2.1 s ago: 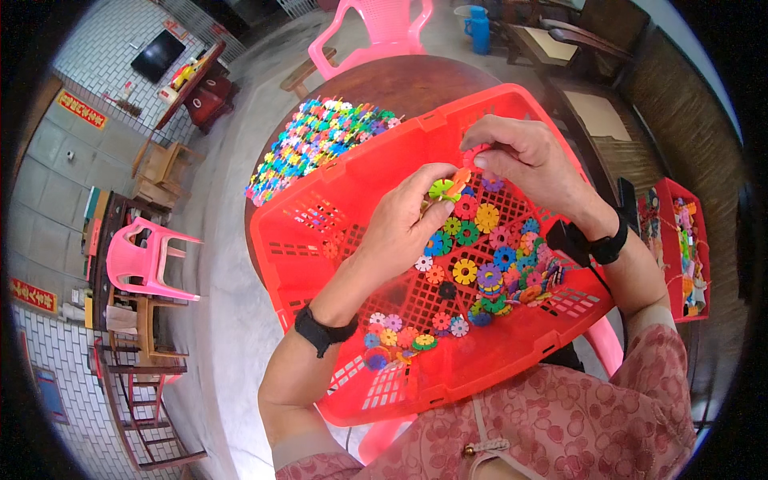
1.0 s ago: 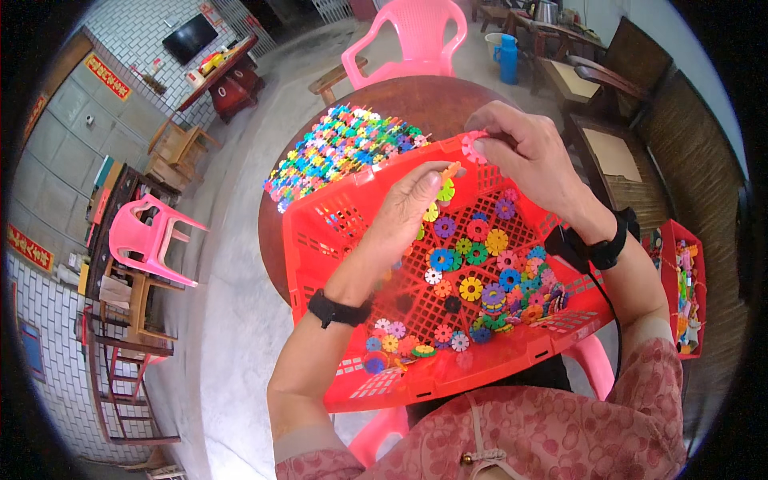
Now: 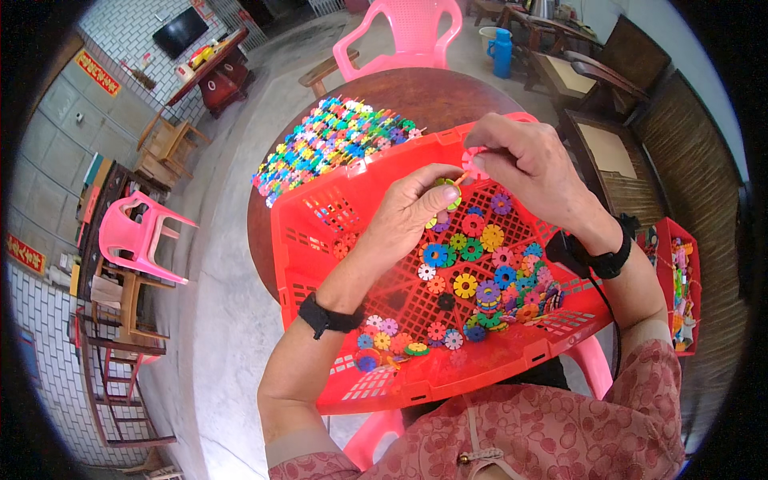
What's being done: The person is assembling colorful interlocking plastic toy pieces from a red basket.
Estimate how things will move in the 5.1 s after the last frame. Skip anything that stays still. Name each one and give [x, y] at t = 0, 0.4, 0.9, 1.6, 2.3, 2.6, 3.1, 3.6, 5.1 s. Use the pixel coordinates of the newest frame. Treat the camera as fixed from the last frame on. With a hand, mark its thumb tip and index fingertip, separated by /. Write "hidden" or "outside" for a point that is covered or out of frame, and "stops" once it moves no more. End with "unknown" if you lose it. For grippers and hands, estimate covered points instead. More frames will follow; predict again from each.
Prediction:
red plastic basket: [438, 266] [438, 266] [438, 266] [437, 270] [439, 266] [439, 265] [443, 266] [440, 264] [451, 287]
long chain of interlocked discs: [432, 221] [430, 230] [426, 236] [425, 213] [403, 202] [405, 202] [409, 208] [328, 150] [360, 164]
pink flower disc: [475, 163] [471, 169] [463, 175] [499, 133] [452, 121] [459, 125] [467, 129] hidden hidden
left hand: [458, 180]/[463, 166] [465, 188]/[465, 176] [465, 190]/[465, 175] [442, 215]/[444, 207] [417, 204]/[417, 197] [417, 206]/[417, 201] [421, 208]/[421, 203] [326, 119]/[334, 111] [358, 152]/[356, 131]
right hand: [484, 155]/[480, 144] [477, 156]/[477, 149] [471, 162]/[465, 157] [507, 116]/[495, 116] [515, 148]/[499, 118] [513, 150]/[498, 117] [498, 147]/[485, 113] [503, 128]/[479, 115] [501, 145]/[477, 134]

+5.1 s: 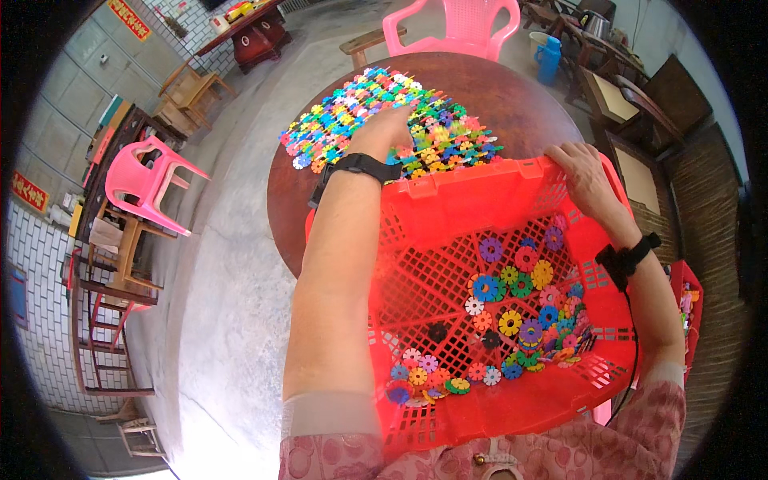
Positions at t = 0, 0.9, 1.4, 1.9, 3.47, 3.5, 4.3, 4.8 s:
left hand: [406, 136]/[407, 111] [357, 195]/[348, 189] [358, 205]/[359, 197] [370, 223]/[367, 205] [380, 207]/[380, 182] [383, 205]/[383, 180] [394, 197]/[393, 164] [389, 191]/[383, 158]

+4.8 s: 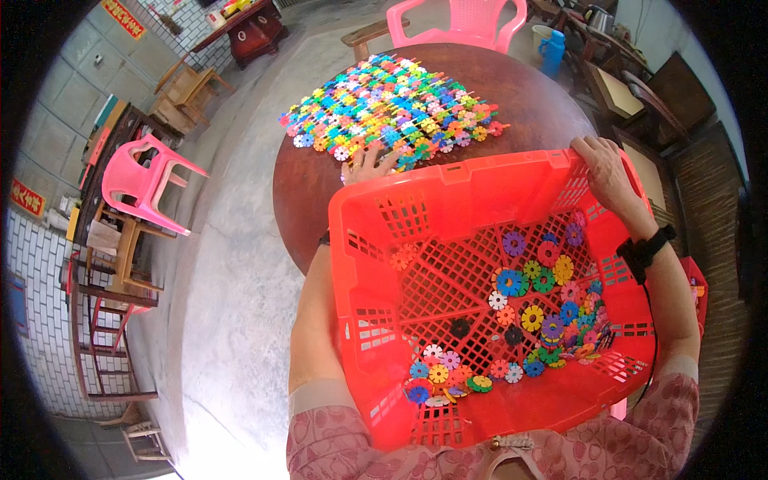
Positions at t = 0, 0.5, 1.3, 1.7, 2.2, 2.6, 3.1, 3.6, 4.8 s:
red plastic basket: [490, 300] [492, 299] [527, 328] [516, 329] [510, 311] stops
white flower disc: [497, 300] [497, 300] [497, 300] [497, 300] [497, 300] [497, 300] [497, 300] [491, 302] [544, 219]
blue flower disc: [510, 282] [510, 282] [510, 282] [510, 282] [510, 282] [511, 284] [486, 258] hidden [485, 271]
left hand: [402, 182]/[395, 148] [389, 183]/[382, 152] [533, 227]/[518, 202] [505, 211]/[493, 196] [499, 242]/[495, 224] [488, 286]/[503, 258] [476, 252]/[477, 232] [473, 300]/[480, 278] [525, 218]/[512, 210]
right hand: [586, 159]/[576, 147] [585, 159]/[575, 146] [569, 153]/[559, 128] [559, 234]/[537, 219] [534, 269]/[526, 264] [537, 269]/[529, 259] [557, 224]/[553, 214] [550, 222]/[546, 208] [552, 217]/[550, 213]

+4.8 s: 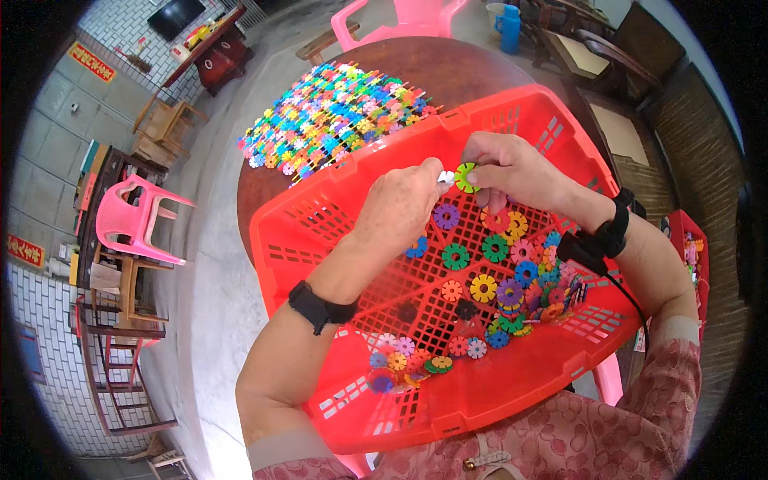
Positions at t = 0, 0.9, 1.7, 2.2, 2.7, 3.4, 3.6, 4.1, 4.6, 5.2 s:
white flower disc: [446, 179] [455, 180] [427, 172] [411, 168] [411, 164] [428, 179] [430, 178] [434, 186] hidden hidden
lime green flower disc: [468, 178] [468, 176] [435, 164] [429, 162] [430, 161] [450, 177] [451, 179] [453, 181] hidden hidden
orange flower disc: [452, 289] [452, 289] [452, 289] [460, 245] [466, 189] [470, 169] [472, 173] [469, 176] [427, 157] [439, 169]
left hand: [445, 185]/[429, 180] [445, 186]/[433, 181] [422, 170]/[435, 143] [424, 179]/[428, 161] [428, 162]/[437, 149] [471, 187]/[460, 162] [473, 192]/[461, 166] [480, 191]/[472, 176] [430, 159]/[418, 152] [440, 172]/[424, 157]
right hand: [470, 177]/[469, 174] [470, 172]/[470, 171] [451, 203]/[451, 197] [473, 289]/[459, 288] [478, 178]/[470, 174] [486, 161]/[485, 157] [482, 167]/[484, 164] [482, 174]/[484, 171] [471, 221]/[465, 209] [438, 328]/[399, 335]

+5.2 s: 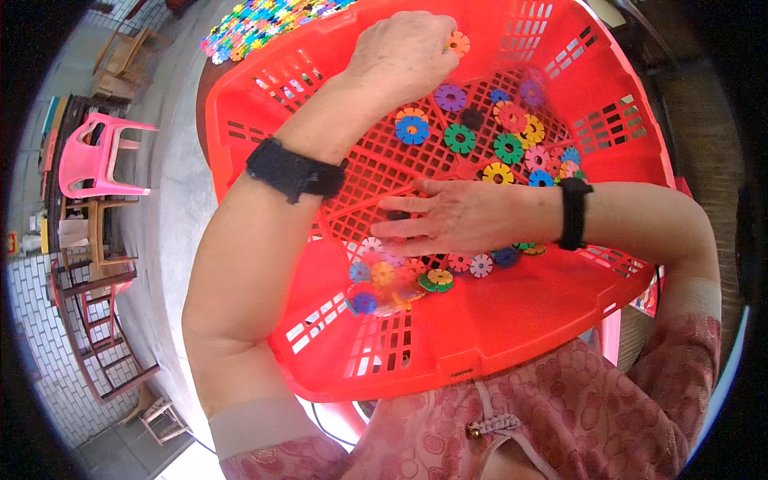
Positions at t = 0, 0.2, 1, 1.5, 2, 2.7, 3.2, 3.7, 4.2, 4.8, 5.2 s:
lime green flower disc: hidden hidden hidden hidden [454, 58] [465, 64] [460, 68] [460, 69] [460, 64] [466, 81] [467, 78]
orange flower disc: [457, 44] [449, 40] [437, 37] [452, 40] [487, 41] [504, 39] [503, 47] [503, 47] [503, 40] hidden hidden
black flower disc: [396, 216] [410, 206] [461, 171] [485, 154] [522, 40] [518, 43] [520, 44] [520, 50] [523, 43] [516, 58] [519, 53]
left hand: [456, 49]/[436, 34] [448, 45]/[429, 32] [440, 49]/[421, 39] [446, 54]/[438, 47] [489, 70]/[466, 48] [496, 29]/[487, 56] [490, 36]/[484, 60] [489, 37]/[484, 60] [490, 33]/[486, 54] [500, 49]/[488, 64] [517, 50]/[487, 74]
right hand: [437, 239]/[391, 245] [451, 209]/[426, 208] [497, 121]/[487, 108] [496, 164]/[489, 145] [525, 36]/[515, 34] [522, 44]/[514, 39] [522, 44]/[513, 40] [522, 49]/[516, 46] [527, 43]/[518, 39] [516, 57]/[510, 55] [513, 49]/[501, 45]

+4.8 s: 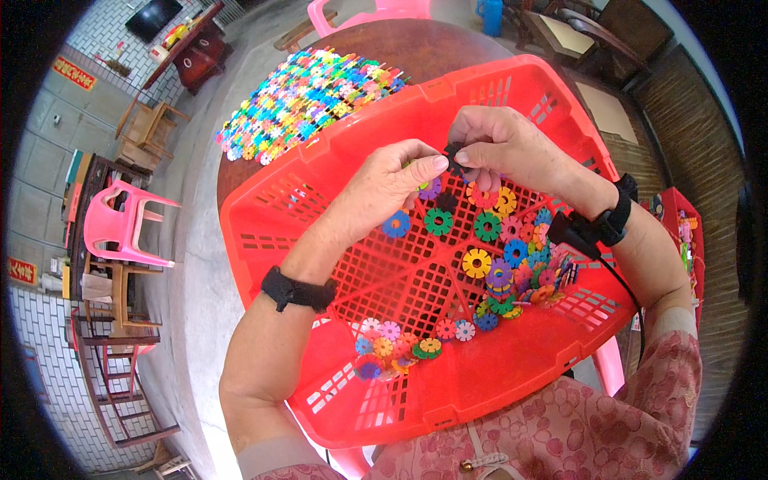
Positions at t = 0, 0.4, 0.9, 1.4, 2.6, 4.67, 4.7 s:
black flower disc: [456, 157] [456, 153] [452, 156] [410, 140] [437, 154] [425, 154] [418, 151]
left hand: [442, 153]/[442, 161] [455, 150]/[439, 174] [454, 154]/[438, 174] [408, 140]/[398, 151] [449, 163]/[440, 163] [436, 172]/[420, 145] [429, 169]/[414, 144]
right hand: [461, 152]/[457, 150] [457, 146]/[448, 144] [457, 152]/[443, 148] [470, 172]/[452, 151] [463, 139]/[462, 140] [465, 138]/[469, 143] [465, 136]/[470, 140]

